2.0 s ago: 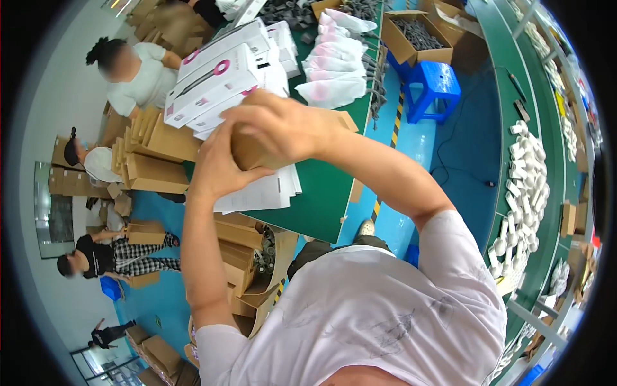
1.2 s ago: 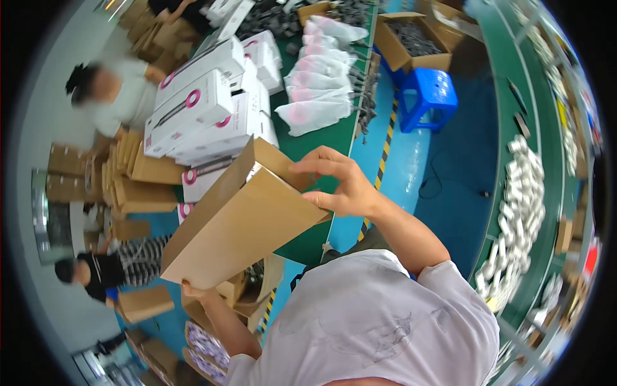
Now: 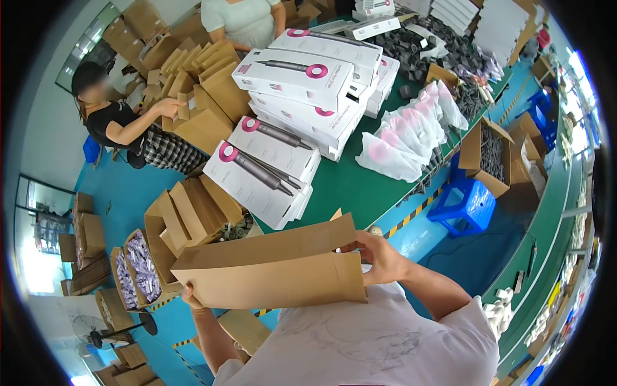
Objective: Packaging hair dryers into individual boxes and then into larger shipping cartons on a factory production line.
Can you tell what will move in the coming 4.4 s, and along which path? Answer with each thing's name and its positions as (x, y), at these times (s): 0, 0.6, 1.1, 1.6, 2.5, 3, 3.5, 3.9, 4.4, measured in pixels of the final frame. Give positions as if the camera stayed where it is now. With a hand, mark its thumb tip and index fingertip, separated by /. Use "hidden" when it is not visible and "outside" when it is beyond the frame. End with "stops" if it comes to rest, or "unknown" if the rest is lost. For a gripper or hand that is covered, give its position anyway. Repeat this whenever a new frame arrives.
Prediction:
long brown cardboard carton: (270, 268) (290, 268) (292, 224) (366, 175) (375, 217) (380, 218) (362, 208) (366, 223) (352, 192)
left hand: (186, 287)/(193, 262) (199, 319)/(199, 287) (277, 297)/(188, 254) (364, 211)/(330, 169) (346, 214)/(348, 184) (349, 225)/(346, 200) (346, 216)/(335, 199) (348, 223)/(326, 208) (334, 222)/(316, 190)
right hand: (345, 278)/(338, 244) (366, 242)/(346, 211) (366, 194)/(349, 196) (417, 178)/(408, 135) (419, 175)/(396, 173) (425, 190)/(403, 190) (412, 177)/(396, 180) (416, 177)/(398, 184) (398, 163)/(383, 172)

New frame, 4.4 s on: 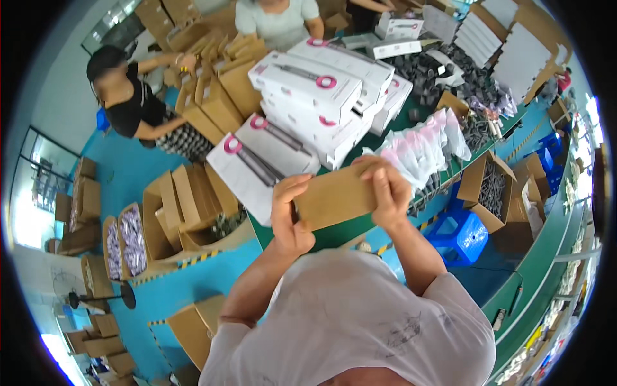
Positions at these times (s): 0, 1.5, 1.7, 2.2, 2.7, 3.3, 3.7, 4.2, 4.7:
long brown cardboard carton: (335, 197) (263, 243) (269, 248) (279, 249) (266, 232) (222, 255) (172, 316) (221, 320) (227, 295)
white hair dryer box: hidden (327, 225) (340, 219) (370, 215) (383, 209) (399, 177) (451, 72) (393, 72) hidden
left hand: (315, 221)/(302, 189) (190, 269)/(201, 242) (189, 269)/(201, 244) (203, 260)/(217, 239) (190, 240)/(207, 219) (150, 279)/(157, 259) (193, 351)/(190, 335) (251, 366)/(245, 353) (247, 332)/(246, 321)
right hand: (384, 178)/(369, 184) (340, 245)/(339, 201) (342, 248)/(338, 212) (375, 234)/(371, 204) (385, 225)/(384, 192) (468, 161)/(455, 135) (486, 96)/(479, 94) (415, 80)/(408, 80) (432, 95)/(431, 102)

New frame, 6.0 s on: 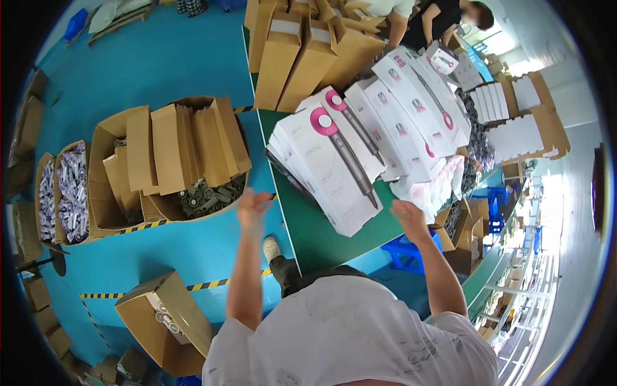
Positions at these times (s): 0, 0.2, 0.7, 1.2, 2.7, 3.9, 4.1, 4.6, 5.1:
long brown cardboard carton: (277, 68) (277, 68) (281, 55) (247, 59) (406, 261) (403, 277) (401, 277) (398, 275) (382, 270)
white hair dryer box: (284, 28) (284, 28) (282, 29) (225, 29) (417, 263) (418, 280) (416, 277) (411, 277) (393, 272)
left hand: (243, 191)/(249, 188) (273, 181)/(273, 180) (283, 64)/(243, 44) (242, 75)/(212, 65) (371, 280)/(375, 250) (364, 312)/(380, 277) (359, 304)/(384, 276) (366, 292)/(372, 289) (367, 292)/(357, 272)
right hand: (393, 211)/(395, 205) (374, 205)/(382, 190) (375, 248)/(383, 234) (386, 267)/(391, 257) (414, 286)/(425, 269) (414, 281)/(427, 269) (411, 278)/(423, 266) (416, 267)/(420, 263) (401, 271)/(411, 252)

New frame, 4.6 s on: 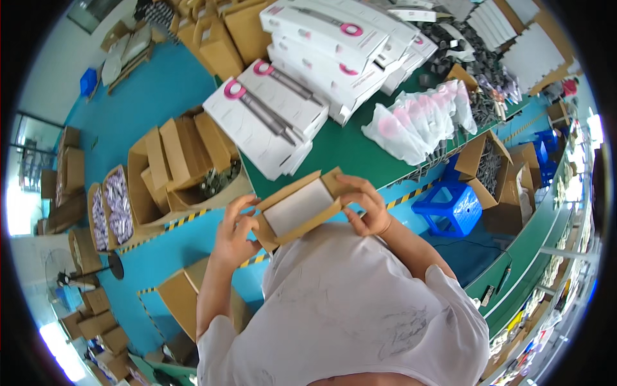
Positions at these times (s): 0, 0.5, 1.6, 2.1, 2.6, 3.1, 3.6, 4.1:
long brown cardboard carton: (299, 209) (298, 209) (434, 152) (425, 162) (399, 165) (409, 141) (407, 166) (412, 159)
left hand: (272, 231)/(259, 222) (304, 240)/(268, 211) (383, 172)/(358, 134) (363, 185)/(353, 171) (368, 203)/(359, 187) (379, 138)/(376, 108) (370, 172)/(374, 147) (387, 161)/(385, 138)
right hand: (348, 206)/(344, 198) (337, 214)/(336, 187) (469, 207)/(460, 185) (487, 196)/(494, 160) (417, 193)/(444, 144) (412, 169)/(434, 118) (431, 166)/(418, 158) (440, 156)/(428, 150)

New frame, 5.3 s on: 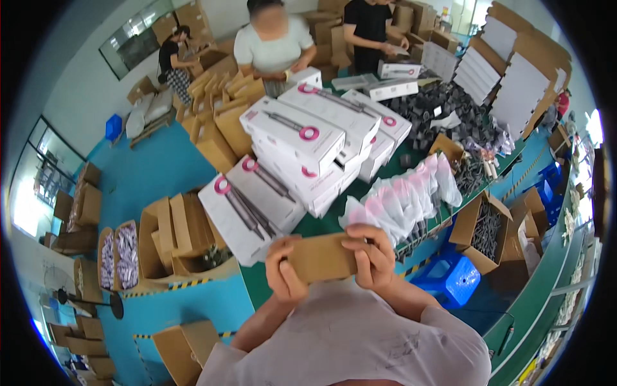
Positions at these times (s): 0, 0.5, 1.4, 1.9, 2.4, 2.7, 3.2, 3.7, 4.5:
long brown cardboard carton: (323, 258) (315, 250) (259, 272) (244, 267) (216, 265) (103, 282) (187, 327) (215, 308) (185, 223)
white hair dryer box: hidden hidden (338, 253) (346, 228) (380, 220) (443, 141) (384, 104) hidden hidden
left hand: (285, 270)/(287, 252) (279, 273)/(276, 247) (229, 281)/(212, 250) (164, 283)/(174, 264) (134, 288)/(143, 268) (129, 348)/(123, 334) (213, 384)/(207, 369) (224, 343)/(228, 333) (173, 248)/(180, 246)
right hand: (362, 256)/(352, 251) (361, 237)/(349, 232) (344, 225)/(343, 210) (359, 230)/(345, 220) (442, 200)/(429, 189) (481, 164)/(473, 158) (407, 116)/(401, 116) (427, 147)/(424, 148) (315, 231)/(321, 226)

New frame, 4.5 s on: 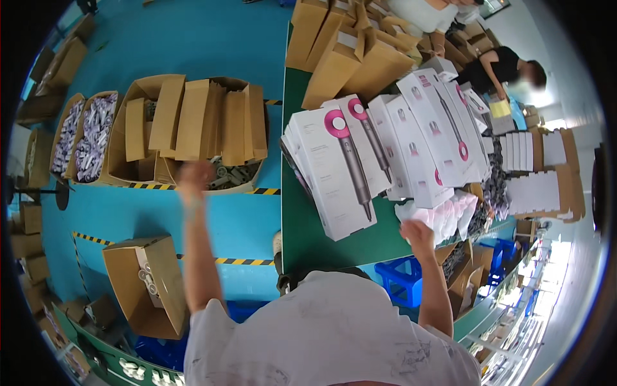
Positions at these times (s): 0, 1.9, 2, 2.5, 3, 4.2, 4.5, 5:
long brown cardboard carton: (333, 69) (321, 31) (229, 91) (390, 289) (385, 285) (391, 271) (385, 258) (342, 257)
white hair dryer box: (347, 41) outside (230, 40) (420, 297) (413, 293) (397, 275) (392, 262) (359, 261)
left hand: (194, 162)/(202, 160) (307, 52)/(271, 15) (227, 170)/(160, 113) (371, 304)/(362, 275) (376, 305)/(395, 289) (368, 279)/(360, 272) (358, 268)/(359, 239) (313, 291)/(326, 261)
right hand: (404, 228)/(405, 223) (408, 272)/(409, 268) (431, 262)/(439, 256) (412, 319)/(425, 306) (385, 305)/(392, 292) (409, 287)/(418, 270) (387, 278)/(410, 257) (349, 287)/(383, 259)

